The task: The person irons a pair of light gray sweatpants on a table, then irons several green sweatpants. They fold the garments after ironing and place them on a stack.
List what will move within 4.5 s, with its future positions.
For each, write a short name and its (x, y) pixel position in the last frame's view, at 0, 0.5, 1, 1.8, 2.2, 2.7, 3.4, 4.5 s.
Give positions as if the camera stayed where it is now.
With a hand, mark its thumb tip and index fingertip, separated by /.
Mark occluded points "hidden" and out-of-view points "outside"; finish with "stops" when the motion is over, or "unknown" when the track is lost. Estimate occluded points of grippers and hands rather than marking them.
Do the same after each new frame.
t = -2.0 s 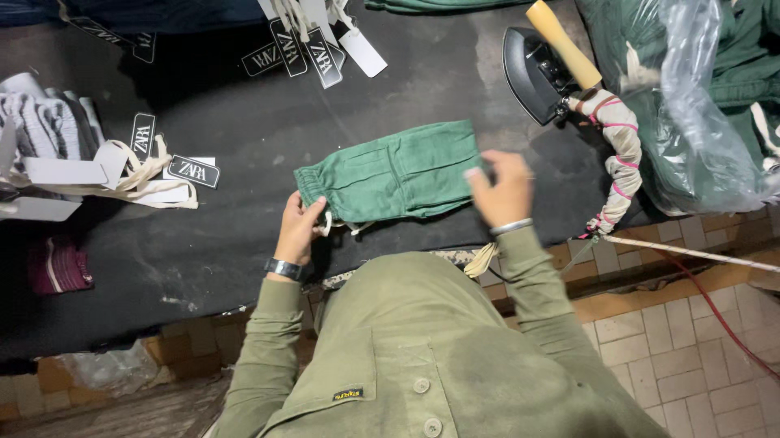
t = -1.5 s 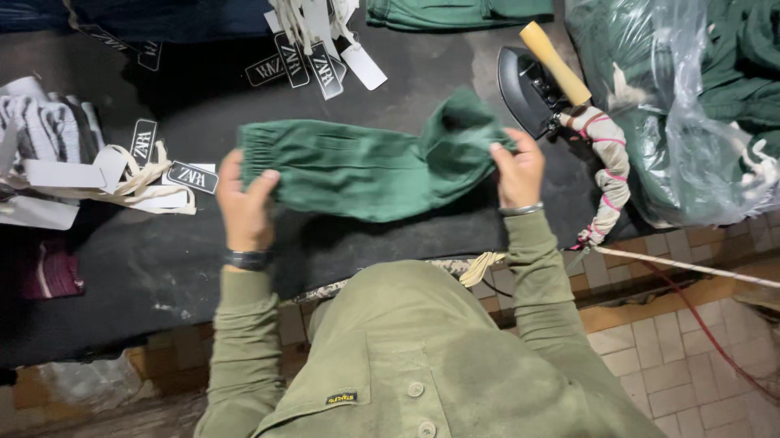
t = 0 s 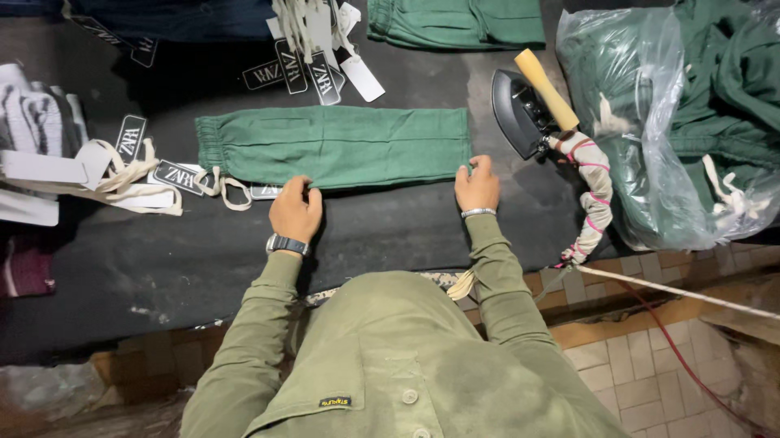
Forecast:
green sweatpants: (335, 147) (350, 130) (355, 150) (347, 153) (347, 153) (347, 153) (347, 153) (363, 150)
steam iron with wooden handle: (528, 107) (528, 107) (528, 107) (495, 120) (432, 115) (419, 149) (313, 143) (518, 124)
left hand: (315, 189)/(308, 181) (326, 181)/(313, 173) (351, 197)/(345, 197) (352, 197)/(348, 196) (299, 179)/(287, 171) (253, 164)/(237, 160) (246, 174)/(235, 163) (228, 137)/(223, 125)
right hand: (462, 170)/(474, 165) (486, 124)/(499, 113) (432, 148)/(441, 114) (520, 116)/(524, 101) (450, 115)/(457, 103) (448, 147)/(447, 139) (342, 138)/(340, 127) (547, 118)/(551, 108)

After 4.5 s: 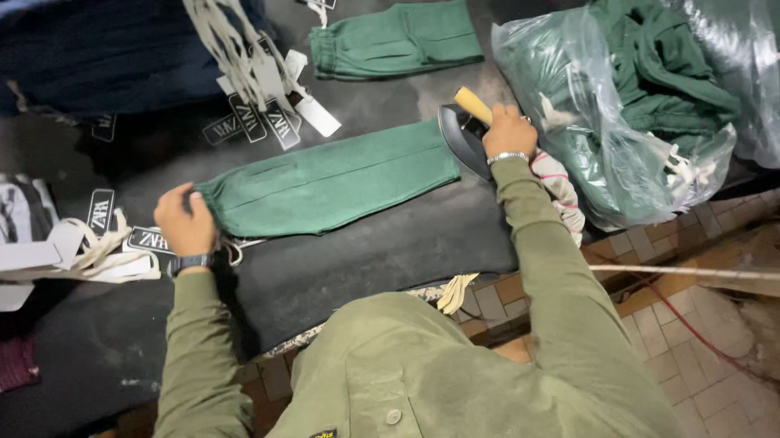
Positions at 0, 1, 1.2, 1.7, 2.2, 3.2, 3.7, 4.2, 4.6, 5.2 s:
green sweatpants: (329, 183) (319, 182) (318, 181) (314, 182) stops
steam iron with wooden handle: (473, 131) (483, 119) (483, 119) (483, 119) (483, 119) (398, 134) (336, 150) (289, 176) (245, 224) (455, 134)
left hand: (197, 194)/(190, 183) (216, 252)/(200, 235) (207, 243)/(193, 244) (204, 243)/(198, 241) (256, 237)/(245, 226) (328, 231)/(319, 216) (213, 231)/(197, 234) (208, 242)/(199, 240) (196, 243)/(188, 240) (163, 257)/(161, 255)
right hand: (499, 121)/(500, 111) (453, 169)/(451, 159) (448, 168)/(457, 169) (424, 158)/(427, 143) (442, 133)/(458, 90) (400, 135)/(414, 122) (346, 156)/(353, 139) (304, 181)/(306, 160) (270, 216)/(260, 204) (462, 134)/(478, 123)

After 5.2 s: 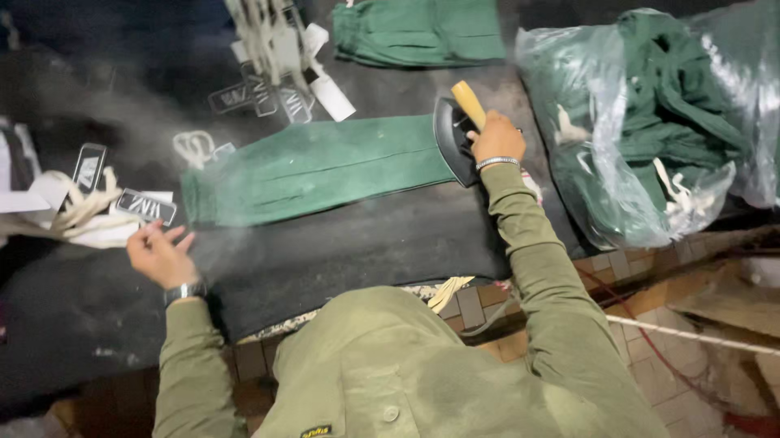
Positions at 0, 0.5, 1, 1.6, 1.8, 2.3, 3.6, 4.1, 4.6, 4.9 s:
green sweatpants: (327, 168) (325, 165) (289, 173) (282, 172) (278, 171) (285, 171) (435, 3) (416, 32) stops
steam iron with wooden handle: (466, 134) (499, 130) stops
green sweatpants: hidden hidden hidden hidden hidden hidden (710, 74) (710, 74) (673, 79) (560, 74)
left hand: (150, 224)/(148, 221) (300, 206)/(295, 196) (297, 164)/(292, 143) (303, 179)/(278, 152) (306, 184)/(297, 167) (207, 210)/(190, 199) (355, 10)/outside (360, 96)/(347, 82) (318, 219)/(311, 205) (296, 201)/(305, 185)
right hand: (471, 135)/(489, 125) (439, 161)/(455, 143) (342, 205)/(356, 165) (379, 197)/(377, 160) (337, 193)/(342, 153) (329, 183)/(337, 142) (552, 33)/(560, 18) (578, 187)/(583, 187) (701, 93)/(731, 91) (525, 170)/(529, 154)

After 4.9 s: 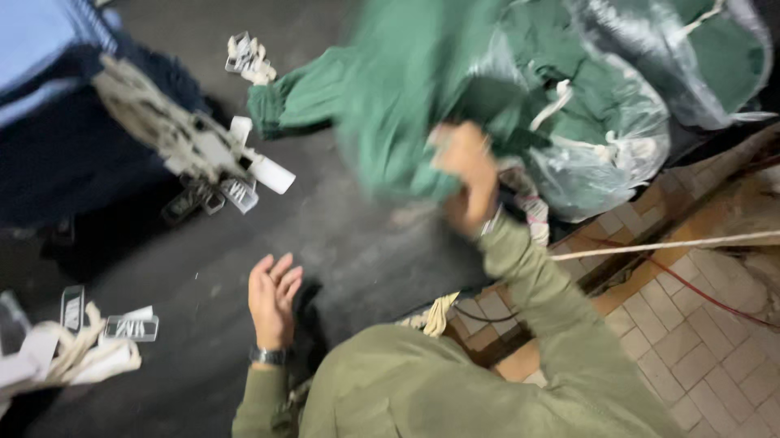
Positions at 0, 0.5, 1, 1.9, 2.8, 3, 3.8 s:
green sweatpants: (414, 103) (409, 277) (426, 276) (431, 267) (429, 269) (430, 272) (376, 298)
black ZARA tag: hidden hidden hidden hidden (621, 145) (545, 152) (404, 312)
left hand: (265, 276)/(272, 258) (322, 286)/(321, 271) (325, 291)/(327, 279) (321, 296)/(323, 284) (324, 296)/(324, 285) (328, 295)/(327, 282) (303, 295)/(300, 279)
right hand: (446, 183)/(444, 168) (475, 231)/(486, 224) (571, 169)/(584, 178) (611, 178)/(622, 185) (598, 173)/(609, 146) (541, 193)/(545, 169) (445, 292)/(447, 267)

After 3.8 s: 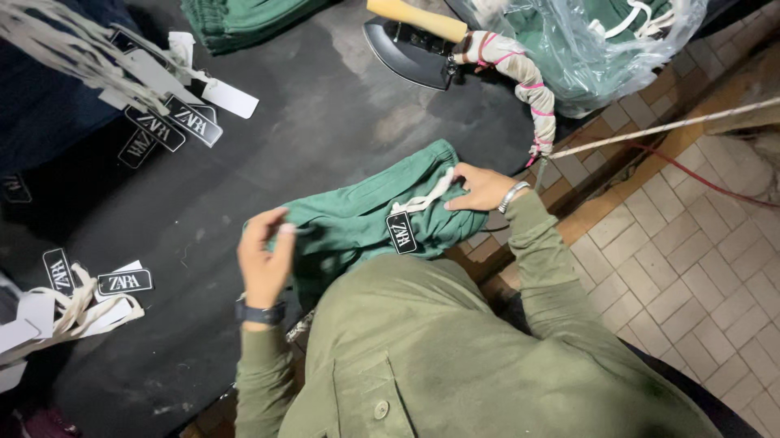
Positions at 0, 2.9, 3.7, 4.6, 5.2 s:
green sweatpants: (366, 219) (208, 161) (254, 165) (255, 159) (265, 151)
right hand: (442, 206)/(442, 180) (377, 67)/(375, 53) (389, 92)/(407, 77) (374, 76)/(383, 80) (394, 47)/(403, 37)

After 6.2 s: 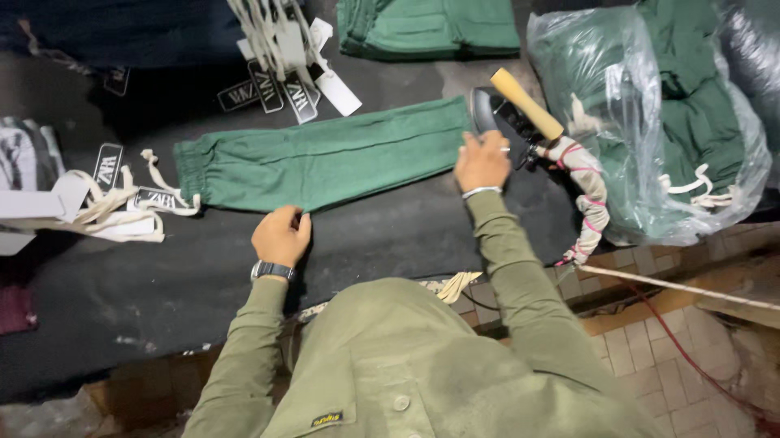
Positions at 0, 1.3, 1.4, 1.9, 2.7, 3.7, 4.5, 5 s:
steam iron with wooden handle: (509, 118) (419, 124) (423, 114) (379, 137) (282, 172) (455, 122) (513, 110) (513, 110)
green sweatpants: (327, 158) (321, 158) (319, 160) (309, 163) (314, 170) (314, 170) (302, 158) (332, 161)
left hand: (306, 214)/(299, 213) (203, 129)/(189, 122) (200, 134)/(191, 136) (183, 157)/(157, 154) (203, 204)/(194, 202) (175, 209)/(170, 210) (144, 171)/(143, 150) (193, 225)/(199, 208)
right hand: (457, 149)/(461, 137) (437, 121)/(445, 109) (436, 117)/(450, 104) (397, 136)/(409, 123) (318, 158)/(316, 149) (459, 129)/(478, 117) (453, 102)/(453, 95) (479, 160)/(478, 159)

